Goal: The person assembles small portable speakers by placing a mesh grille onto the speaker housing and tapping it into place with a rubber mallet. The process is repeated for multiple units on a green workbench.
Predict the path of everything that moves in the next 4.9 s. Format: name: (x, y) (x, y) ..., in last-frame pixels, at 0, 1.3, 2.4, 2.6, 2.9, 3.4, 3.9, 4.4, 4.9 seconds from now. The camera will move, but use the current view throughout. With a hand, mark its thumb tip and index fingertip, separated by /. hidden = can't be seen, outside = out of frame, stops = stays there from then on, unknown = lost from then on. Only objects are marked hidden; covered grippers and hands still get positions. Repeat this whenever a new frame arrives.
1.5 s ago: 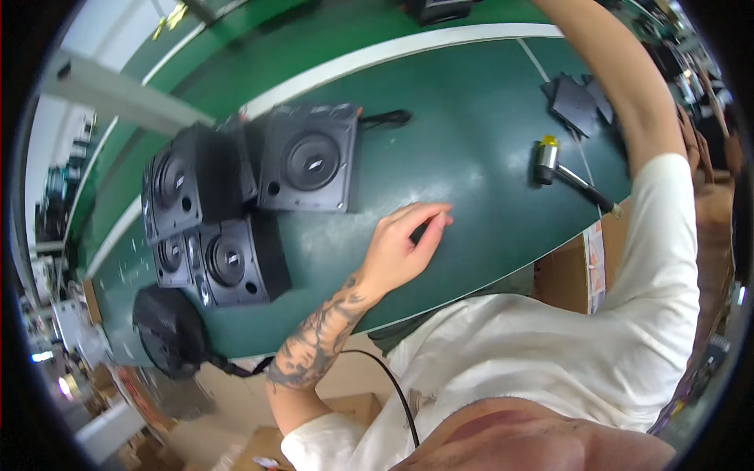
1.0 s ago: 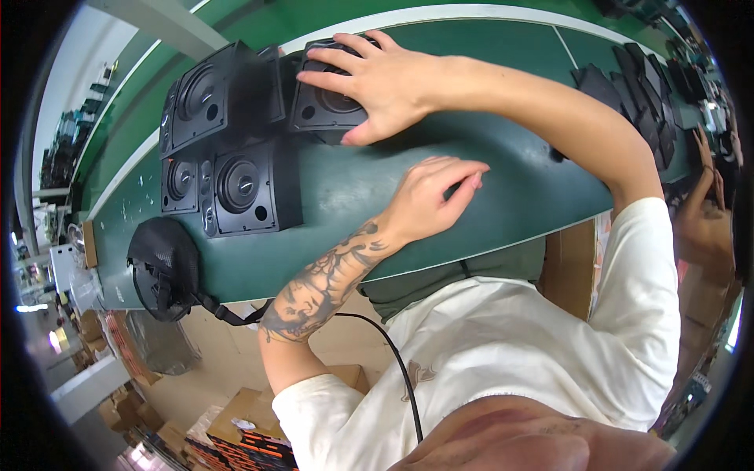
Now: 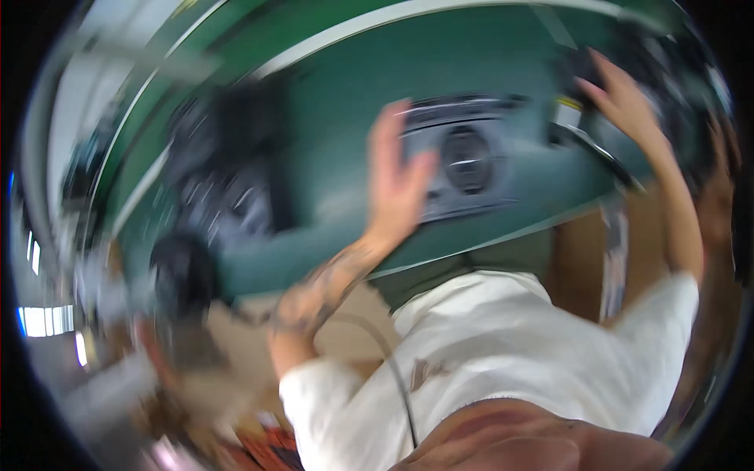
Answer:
black portable speaker: (457, 159) (459, 170) (459, 181) (461, 186) (464, 181) (462, 183) (481, 122) (445, 128) (435, 138)
black mesh grille: (577, 73) (459, 179) (466, 182) (467, 185) (466, 179) (464, 183) (492, 120) (471, 139) (462, 149)
left hand: (431, 157)/(401, 106) (404, 144)/(415, 172) (416, 145)/(421, 171) (416, 144)/(425, 170) (422, 123)/(421, 172) (426, 130)/(414, 175) (437, 125)/(420, 91) (443, 160)/(355, 69) (435, 144)/(355, 71)
right hand: (586, 83)/(593, 51) (470, 214)/(450, 147) (471, 217)/(445, 163) (471, 221)/(444, 168) (470, 215)/(446, 166) (467, 219)/(445, 197) (522, 146)/(544, 95) (510, 150)/(534, 80) (489, 124)/(492, 65)

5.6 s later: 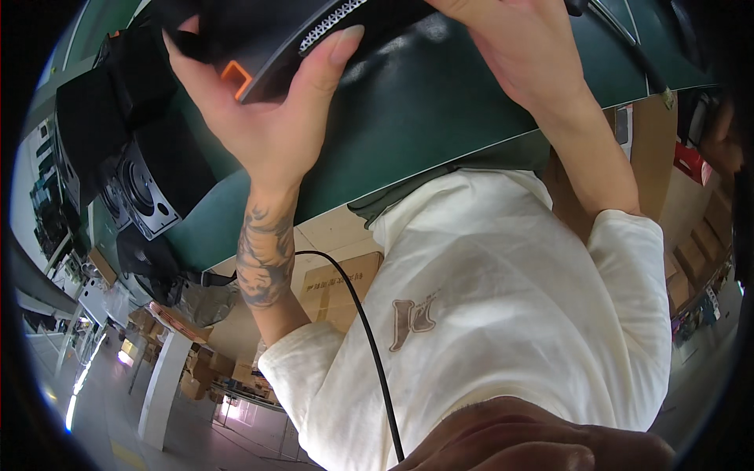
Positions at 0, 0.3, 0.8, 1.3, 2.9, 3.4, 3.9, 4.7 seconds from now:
black portable speaker: (300, 35) (300, 27) outside outside (313, 28) (301, 29) (311, 43) (298, 24)
black mesh grille: (353, 26) (359, 16) (370, 12) (371, 14) outside outside outside outside
yellow-tipped rubber mallet: (613, 26) (613, 26) (613, 26) (613, 26) outside outside (359, 3) outside
left hand: (352, 38)/outside (297, 26)/outside (332, 29)/outside (319, 32)/outside outside outside outside (210, 7)/outside

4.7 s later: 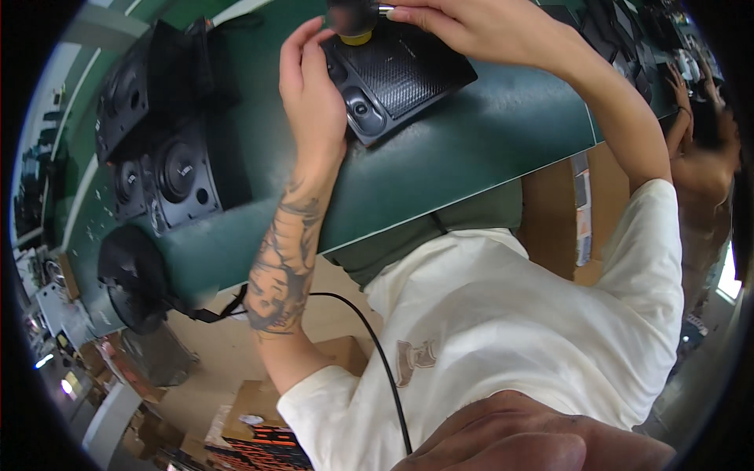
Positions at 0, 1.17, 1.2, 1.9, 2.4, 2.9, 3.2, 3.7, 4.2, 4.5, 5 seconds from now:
black portable speaker: (395, 77) (460, 54) (466, 54) (408, 140) outside outside outside hidden hidden hidden hidden
black portable speaker: (144, 92) (144, 92) (144, 92) (144, 92) (144, 92) (124, 98) (152, 67) (426, 135) (442, 129) stops
black mesh grille: (406, 65) (394, 75) (394, 76) hidden hidden hidden hidden hidden hidden hidden hidden
black mesh grille: hidden (530, 29) (530, 29) (530, 29) (530, 29) (530, 29) (530, 29) (530, 29) (530, 29) (523, 30) (500, 16)
yellow-tipped rubber mallet: (395, 14) (559, 95) stops
left hand: (311, 43)/(321, 22) (393, 120)/(390, 23) (391, 123)/(387, 22) (332, 88)/(406, 60) (381, 34)/(407, 37) (384, 40)/(404, 39) (362, 41)/(387, 38) (368, 52)/(380, 35) (374, 75)/(380, 57) (370, 71)/(383, 63) (376, 55)/(373, 30)
right hand: (405, 12)/(401, 12) (535, 138)/(538, 124) (526, 146)/(528, 130) (474, 179)/(413, 42) outside (141, 125)/(125, 46) (215, 66)/outside (479, 137)/(388, 110) (537, 26)/(531, 3) (515, 5)/outside outside

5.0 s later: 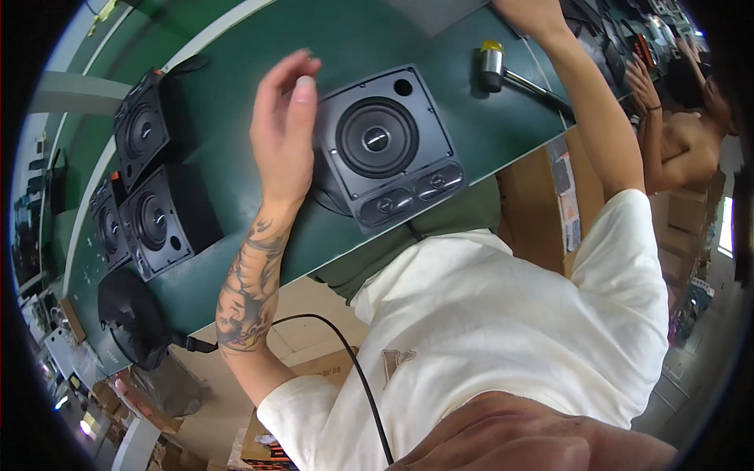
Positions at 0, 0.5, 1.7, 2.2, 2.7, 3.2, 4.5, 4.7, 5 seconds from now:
black portable speaker: (389, 147) (389, 147) (379, 148) (377, 150) (391, 163) (391, 155) (415, 94) (415, 99) (407, 105)
black mesh grille: (436, 12) (346, 73) (366, 135) (365, 138) (385, 147) (383, 130) (412, 119) (419, 123) (416, 114)
left hand: (312, 80)/(310, 52) (291, 95)/(281, 66) (356, 159)/(351, 179) (326, 105)/(338, 183) (344, 165)/(333, 174) (358, 169)/(326, 174) (344, 108)/(297, 48) (368, 122)/(295, 53) (365, 120)/(289, 50)
right hand: outside (377, 54)/(314, 60) (422, 152)/(370, 100) (416, 150)/(363, 106) (416, 165)/(357, 115) (433, 136)/(410, 57) (446, 94)/(470, 31) (453, 101)/(479, 31) (451, 93)/(481, 29)

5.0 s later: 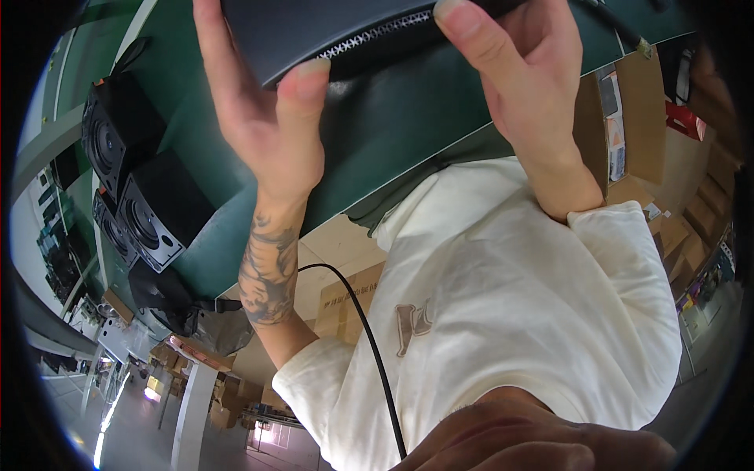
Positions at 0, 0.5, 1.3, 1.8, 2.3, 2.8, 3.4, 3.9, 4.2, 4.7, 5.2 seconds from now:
black portable speaker: (359, 33) (345, 27) (368, 25) (360, 18) outside outside outside outside outside outside (374, 5)
black mesh grille: (377, 45) (371, 36) (328, 42) (314, 37) (308, 24) (293, 25) (303, 23) (308, 17) (325, 30) (315, 27) (325, 20)
yellow-tipped rubber mallet: (607, 19) (607, 19) (607, 19) (607, 19) outside outside (113, 129) (173, 107) (204, 99) outside outside
left hand: (305, 69)/(196, 9) (322, 66)/(234, 5) (264, 46)/outside (230, 43)/(214, 11) (233, 30)/(225, 5) (246, 34)/(224, 8) (258, 26)/outside (188, 44)/outside (200, 27)/outside (196, 30)/outside (204, 37)/(218, 9)
right hand: outside outside outside outside outside outside (148, 17)/(179, 5) unknown

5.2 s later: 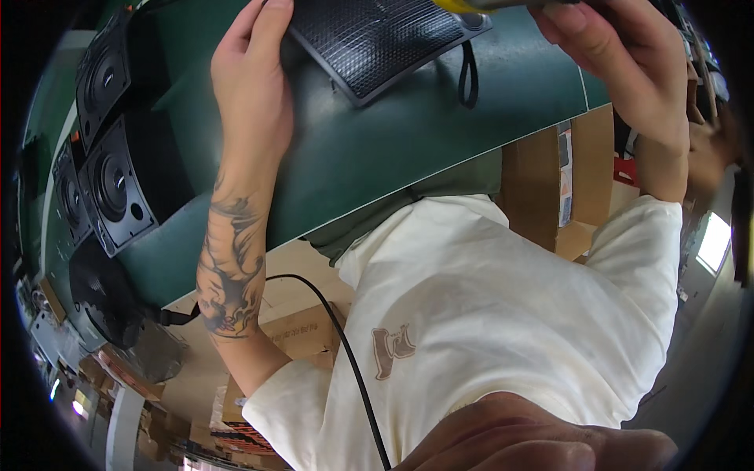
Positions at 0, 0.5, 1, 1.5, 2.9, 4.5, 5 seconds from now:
black portable speaker: (383, 41) (345, 43) (332, 43) (305, 30) outside outside hidden
black portable speaker: hidden hidden hidden hidden hidden (398, 95) (447, 97)
black mesh grille: (375, 35) (354, 34) (355, 28) outside hidden hidden hidden
black mesh grille: hidden hidden hidden hidden outside outside (507, 60)
yellow-tipped rubber mallet: (518, 2) outside (626, 113) (559, 51) (559, 51) (559, 51) hidden
left hand: (270, 3)/outside (267, 4)/outside (298, 27)/outside (367, 27)/outside unknown
right hand: (552, 16)/outside outside outside (547, 56)/(546, 32) (520, 132)/(516, 106) (553, 15)/outside (523, 113)/outside

